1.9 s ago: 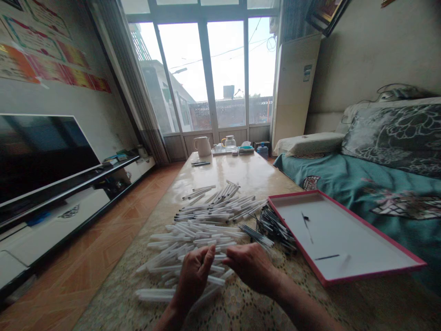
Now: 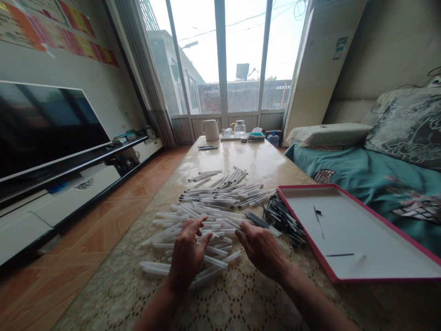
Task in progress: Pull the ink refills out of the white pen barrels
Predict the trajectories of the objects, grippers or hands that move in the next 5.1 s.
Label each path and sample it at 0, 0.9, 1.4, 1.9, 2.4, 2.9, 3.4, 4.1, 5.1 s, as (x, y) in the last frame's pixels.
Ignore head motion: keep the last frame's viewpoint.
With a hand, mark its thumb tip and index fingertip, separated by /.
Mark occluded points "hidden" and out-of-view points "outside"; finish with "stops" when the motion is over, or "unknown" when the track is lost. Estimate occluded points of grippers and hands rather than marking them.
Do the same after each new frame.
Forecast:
white pen barrel: (224, 229) (213, 229) (210, 230) (211, 230) (211, 230) (212, 230) (212, 230) (211, 229) (174, 219)
left hand: (212, 233)/(210, 219) (208, 227)/(204, 226) (209, 227)/(209, 229) (210, 227)/(209, 228) (211, 228)/(209, 229) (210, 228)/(209, 228) (211, 229)/(209, 229) (211, 228)/(209, 229) (178, 217)/(175, 218)
right hand: (239, 232)/(239, 237) (239, 227)/(240, 242) (230, 238)/(235, 243) (232, 236)/(234, 240) (235, 232)/(235, 246) (233, 236)/(234, 243) (235, 230)/(234, 246) (233, 234)/(232, 241) (253, 229)/(253, 232)

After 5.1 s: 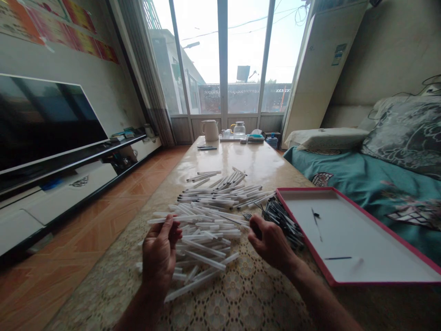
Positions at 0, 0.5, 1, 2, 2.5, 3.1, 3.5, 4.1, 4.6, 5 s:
thin ink refill: (239, 222) (266, 212) hidden hidden hidden hidden hidden hidden hidden hidden
white pen barrel: hidden hidden (228, 205) (265, 218) (226, 233) (226, 252) (246, 222) (223, 242) (215, 232) (214, 232)
left hand: (177, 217)/(174, 218) (212, 231)/(200, 215) (208, 229)/(204, 221) (211, 234)/(212, 230) (214, 236)/(216, 223) (225, 247)/(219, 261) (201, 223)/(194, 245) (230, 245)/(229, 237) (209, 228)/(209, 228) (207, 227)/(206, 231)
right hand: (252, 231)/(252, 233) (275, 213)/(278, 212) (234, 212)/(232, 211) (268, 209)/(269, 204) (238, 243)/(233, 242) (234, 256)/(243, 272) (247, 230)/(251, 240) (229, 250)/(232, 259) (241, 233)/(240, 248) (236, 240)/(234, 235)

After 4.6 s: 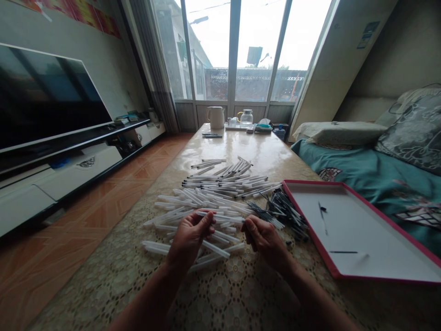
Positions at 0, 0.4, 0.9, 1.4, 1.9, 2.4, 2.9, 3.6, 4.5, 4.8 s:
white pen barrel: (220, 218) (219, 217) (220, 218) (220, 218) (220, 218) (220, 218) (219, 216) (203, 212) hidden hidden
left hand: (215, 213)/(214, 214) (213, 213)/(211, 216) (215, 214)/(214, 217) (215, 214)/(213, 216) (215, 214)/(214, 216) (216, 214)/(213, 217) (212, 210)/(207, 217) (202, 207)/(196, 209) (202, 208)/(197, 200) (204, 210)/(201, 203)
right hand: (247, 220)/(244, 235) (241, 227)/(239, 222) (244, 224)/(242, 233) (244, 224)/(242, 230) (243, 225)/(241, 228) (244, 223)/(243, 236) (245, 221)/(247, 220) (281, 205)/(281, 212) (273, 205)/(271, 201) (262, 194)/(258, 194)

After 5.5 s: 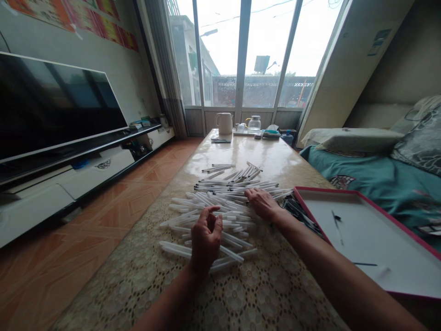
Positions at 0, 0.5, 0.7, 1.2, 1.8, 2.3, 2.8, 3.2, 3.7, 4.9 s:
white pen barrel: (249, 195) (260, 210) (256, 218) (247, 234) (244, 234) (245, 233) (246, 237) (247, 234) (254, 223) (236, 222)
left hand: (222, 215)/(221, 209) (233, 223)/(233, 208) (237, 227)/(240, 219) (242, 234)/(241, 240) (239, 225)/(232, 245) (242, 225)/(233, 245) (243, 229)/(232, 246) (239, 223)/(231, 242) (215, 207)/(209, 200) (233, 218)/(228, 220)
right hand: (252, 198)/(247, 199) (285, 203)/(285, 201) (280, 214)/(279, 212) (253, 241)/(251, 243) (250, 240)/(255, 247) (251, 240)/(257, 247) (252, 241)/(257, 252) (255, 238)/(264, 247) (259, 230)/(256, 232) (262, 225)/(263, 237)

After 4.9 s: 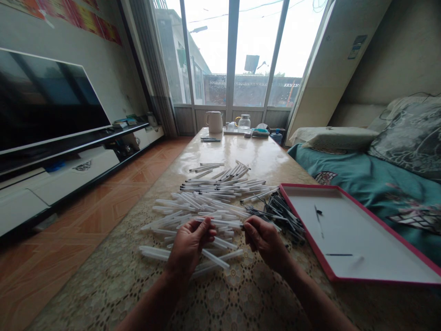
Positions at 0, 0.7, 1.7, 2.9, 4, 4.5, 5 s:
white pen barrel: (219, 222) (219, 222) (220, 222) (209, 218) (176, 206) hidden hidden
thin ink refill: hidden hidden hidden (244, 216) (266, 204) hidden hidden
left hand: (215, 219)/(212, 221) (216, 218)/(212, 221) (216, 218)/(212, 221) (205, 216)/(201, 215) (182, 206)/(174, 198) (207, 217)/(208, 213) (204, 217)/(206, 212)
right hand: (245, 224)/(247, 236) (244, 225)/(243, 231) (243, 226)/(241, 229) (252, 218)/(253, 222) (275, 210)/(276, 203) (255, 205)/(252, 204) (237, 193)/(237, 189)

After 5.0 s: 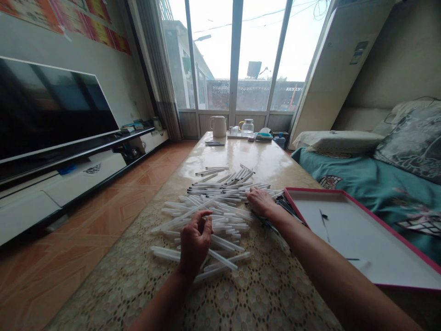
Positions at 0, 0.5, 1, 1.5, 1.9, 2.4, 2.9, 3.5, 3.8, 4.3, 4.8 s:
white pen barrel: (248, 194) (255, 220) (248, 228) (240, 246) (239, 243) (238, 247) (240, 240) (239, 243) (244, 231) (238, 235) (231, 227)
left hand: (213, 218)/(214, 214) (234, 236)/(235, 223) (234, 238)/(236, 234) (239, 246)/(235, 250) (236, 232)/(225, 252) (235, 234)/(222, 253) (235, 227)/(227, 249) (224, 223)/(215, 247) (210, 212)/(209, 215) (245, 242)/(243, 231) (227, 225)/(227, 224)
right hand: (243, 196)/(242, 193) (268, 213)/(270, 214) (263, 223)/(261, 224) (245, 249)/(251, 259) (242, 247)/(250, 253) (246, 251)/(251, 267) (247, 245)/(254, 253) (252, 244)/(260, 255) (250, 237)/(253, 245) (247, 243)/(251, 254) (256, 229)/(257, 245)

